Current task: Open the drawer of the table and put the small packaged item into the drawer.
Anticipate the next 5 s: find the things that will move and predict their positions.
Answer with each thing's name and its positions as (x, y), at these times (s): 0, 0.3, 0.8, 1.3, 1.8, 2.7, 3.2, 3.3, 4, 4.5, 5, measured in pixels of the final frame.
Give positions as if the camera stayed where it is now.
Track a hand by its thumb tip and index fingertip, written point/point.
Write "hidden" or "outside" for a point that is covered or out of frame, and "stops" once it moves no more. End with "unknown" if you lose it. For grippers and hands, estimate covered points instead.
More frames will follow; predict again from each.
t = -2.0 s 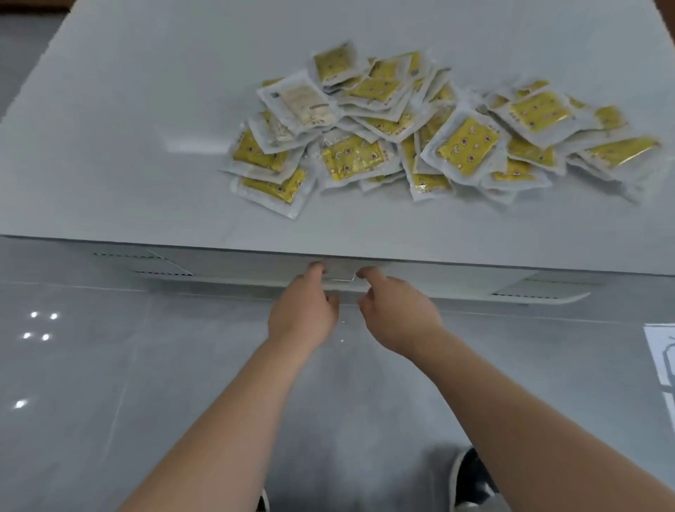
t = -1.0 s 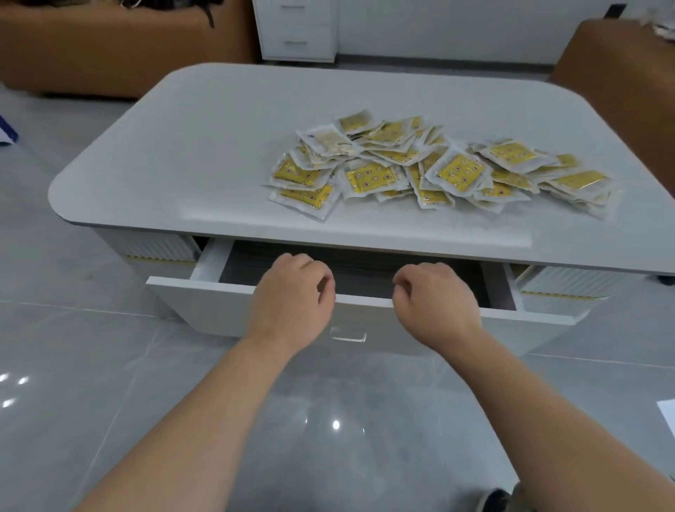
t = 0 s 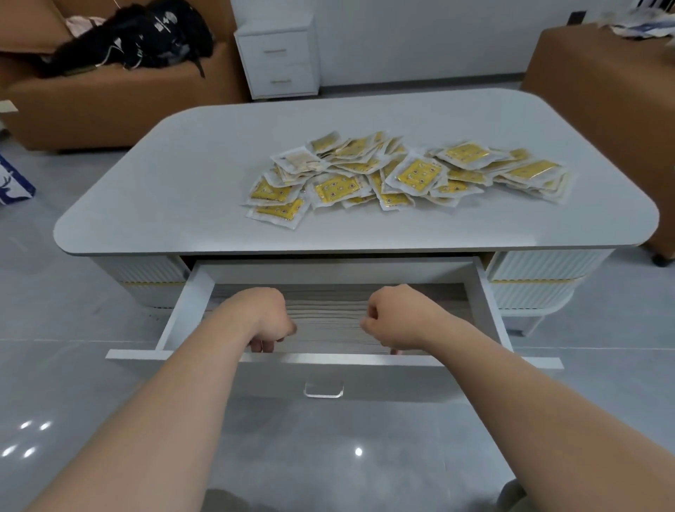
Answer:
yellow and white packet: (280, 211) (280, 211) (278, 212) (296, 250) (259, 310) (222, 339) (218, 341) (218, 342) hidden hidden hidden
yellow and white packet: (418, 175) (418, 175) (418, 177) (403, 231) (357, 253) (253, 324) (246, 337) (247, 340) (234, 329) stops
yellow and white packet: (272, 191) (272, 191) (272, 191) (272, 191) (272, 191) (272, 191) (272, 191) (272, 191) (268, 195) (273, 218) (285, 237)
yellow and white packet: (337, 189) (337, 189) (337, 189) (337, 189) (337, 189) (337, 189) (337, 189) (337, 189) (337, 189) (334, 202) (334, 239)
left hand: (290, 326)/(277, 344) (280, 251)/(277, 258) (310, 230)/(283, 221) (289, 237)/(277, 236) (265, 302)/(261, 292) (211, 327)/(235, 310) (206, 317)/(222, 314) (204, 319)/(220, 315) (272, 216)/(271, 207) (269, 218)/(264, 234) (284, 244)/(264, 223)
right hand: (371, 316)/(379, 328) (375, 273)/(378, 275) (405, 203)/(413, 172) (395, 226)/(400, 228) (347, 243)/(360, 215) (266, 312)/(258, 304) (256, 324)/(255, 312) (253, 327)/(261, 309) (320, 228)/(323, 221) (304, 222)/(317, 214) (330, 238)/(336, 215)

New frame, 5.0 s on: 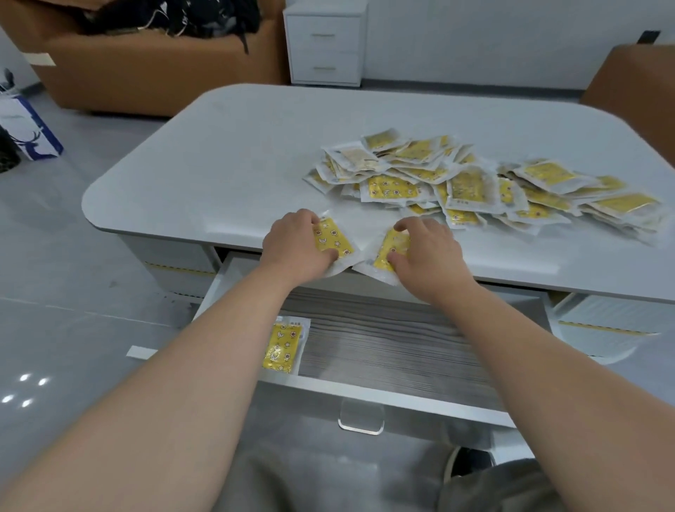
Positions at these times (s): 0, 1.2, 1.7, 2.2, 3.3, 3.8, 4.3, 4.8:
yellow and white packet: (333, 241) (311, 350) (301, 348) stops
yellow and white packet: (390, 251) (366, 336) (330, 348) stops
yellow and white packet: (462, 215) (462, 215) (462, 215) (462, 215) (428, 231) (408, 262) (405, 276) (370, 355)
yellow and white packet: (392, 188) (392, 188) (392, 188) (392, 188) (380, 230) (364, 242) (355, 261) (344, 278)
left hand: (337, 250)/(316, 223) (312, 334)/(321, 326) (288, 328)/(295, 312) (285, 255)/(283, 257) (368, 235)/(361, 238) (367, 242)/(350, 230) (366, 255)/(344, 226) (351, 266)/(351, 243)
right hand: (392, 252)/(399, 226) (371, 322)/(360, 311) (338, 339)/(336, 329) (351, 318)/(347, 323) (424, 245)/(432, 251) (412, 263)/(423, 246) (412, 271)/(412, 255) (374, 345)/(377, 331)

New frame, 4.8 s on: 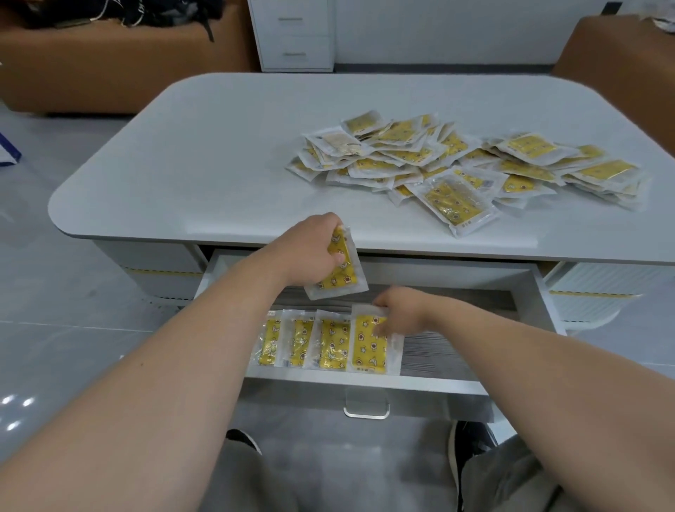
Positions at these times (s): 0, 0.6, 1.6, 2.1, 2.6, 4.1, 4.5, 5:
yellow and white packet: (371, 341) (355, 352) (328, 343) stops
yellow and white packet: (339, 266) (331, 301) (403, 350) (365, 342) stops
yellow and white packet: (452, 202) (452, 202) (452, 202) (445, 197) (442, 222) (408, 346) stops
yellow and white packet: hidden hidden hidden hidden (368, 186) (382, 225) (394, 248) (454, 280)
left hand: (344, 253)/(342, 230) (339, 293)/(344, 269) (399, 349)/(403, 308) (384, 198)/(369, 183) (391, 200)/(373, 176) (384, 213)/(371, 211) (395, 235)/(382, 232) (437, 254)/(421, 254)
right hand: (372, 331)/(374, 316) (356, 341)/(364, 302) (459, 258)/(456, 258) (453, 221)/(448, 212) (448, 225)/(471, 208) (404, 350)/(414, 328) (431, 334)/(436, 319) (455, 291)/(447, 286)

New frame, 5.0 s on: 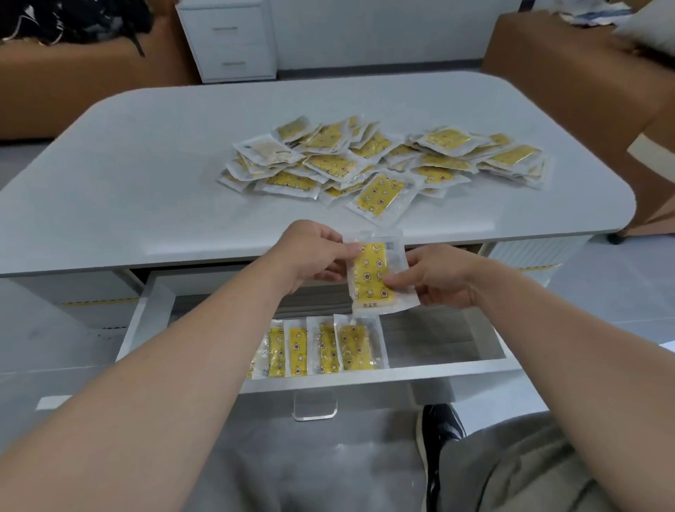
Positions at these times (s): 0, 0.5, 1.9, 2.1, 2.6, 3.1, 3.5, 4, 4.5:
yellow and white packet: (378, 273) (381, 339) (374, 337) stops
yellow and white packet: (380, 195) (385, 191) (403, 331) (409, 334) stops
yellow and white packet: (291, 183) (291, 183) (288, 178) (293, 186) (339, 226) (334, 235) (340, 230) (405, 249) (370, 324)
yellow and white packet: (436, 175) (436, 175) (436, 175) (436, 175) (462, 192) (463, 201) (457, 212) (466, 213) (453, 290)
yellow and white packet: hidden hidden hidden hidden (418, 190) (419, 196) (416, 208) stops
left hand: (360, 250)/(348, 252) (394, 232)/(383, 194) (332, 200)/(330, 178) (327, 201)/(304, 180) (334, 221)/(330, 222) (337, 238)/(310, 211) (347, 238)/(317, 189) (396, 235)/(388, 205) (375, 313)/(383, 289)
right hand: (382, 284)/(377, 280) (388, 355)/(401, 356) (399, 322)/(415, 305) (396, 236)/(408, 247) (399, 211)/(417, 212) (413, 222)/(411, 208) (438, 213)/(448, 200) (467, 229)/(478, 183) (453, 281)/(460, 251)

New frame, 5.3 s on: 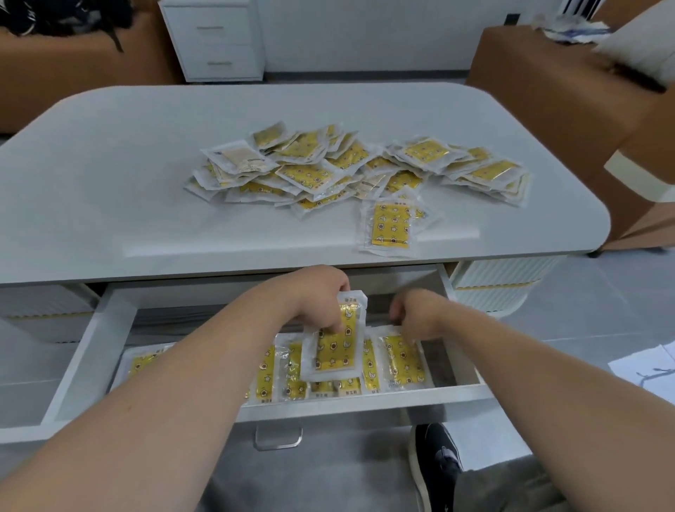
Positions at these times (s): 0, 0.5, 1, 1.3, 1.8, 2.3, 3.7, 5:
yellow and white packet: (336, 337) (407, 348) (437, 361) (433, 360) (440, 356) stops
yellow and white packet: (390, 225) (390, 225) (392, 225) (388, 229) (395, 267) (435, 297) (413, 367) (411, 357)
yellow and white packet: (415, 213) (415, 213) (415, 213) (415, 213) (415, 213) (400, 219) (385, 319) (376, 363)
left hand: (345, 328)/(349, 304) (371, 308)/(376, 284) (399, 260)/(396, 216) (397, 255)/(392, 226) (367, 265)/(389, 255) (387, 247)/(388, 220) (389, 305)/(390, 291) (353, 214)/(335, 199)
right hand: (408, 340)/(393, 318) (412, 333)/(384, 300) (434, 340)/(424, 336) (434, 339)/(417, 314) (411, 284)/(409, 285) (455, 313)/(437, 294) (421, 339)/(411, 335) (409, 211)/(415, 200)

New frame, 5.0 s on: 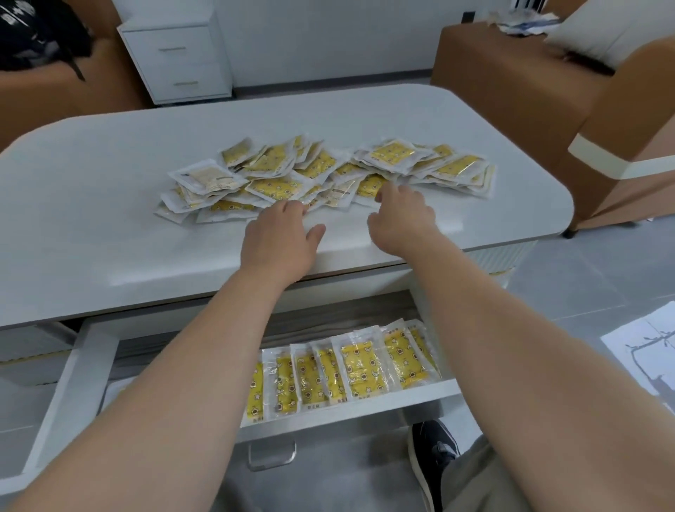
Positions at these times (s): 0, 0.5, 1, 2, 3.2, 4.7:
yellow and white packet: (277, 188) (279, 204) (295, 251) (285, 282) (249, 370) (289, 378)
yellow and white packet: (371, 187) (367, 204) (356, 235) (341, 258) (331, 374) (364, 364)
left hand: (321, 222)/(303, 209) (327, 238)/(299, 212) (288, 263)/(298, 255) (289, 270)/(268, 252) (255, 340)/(254, 341) (257, 207)/(249, 226)
right hand: (376, 213)/(383, 202) (357, 225)/(367, 229) (358, 249)/(364, 216) (335, 281)/(353, 218) (332, 368)/(327, 323) (349, 227)/(348, 227)

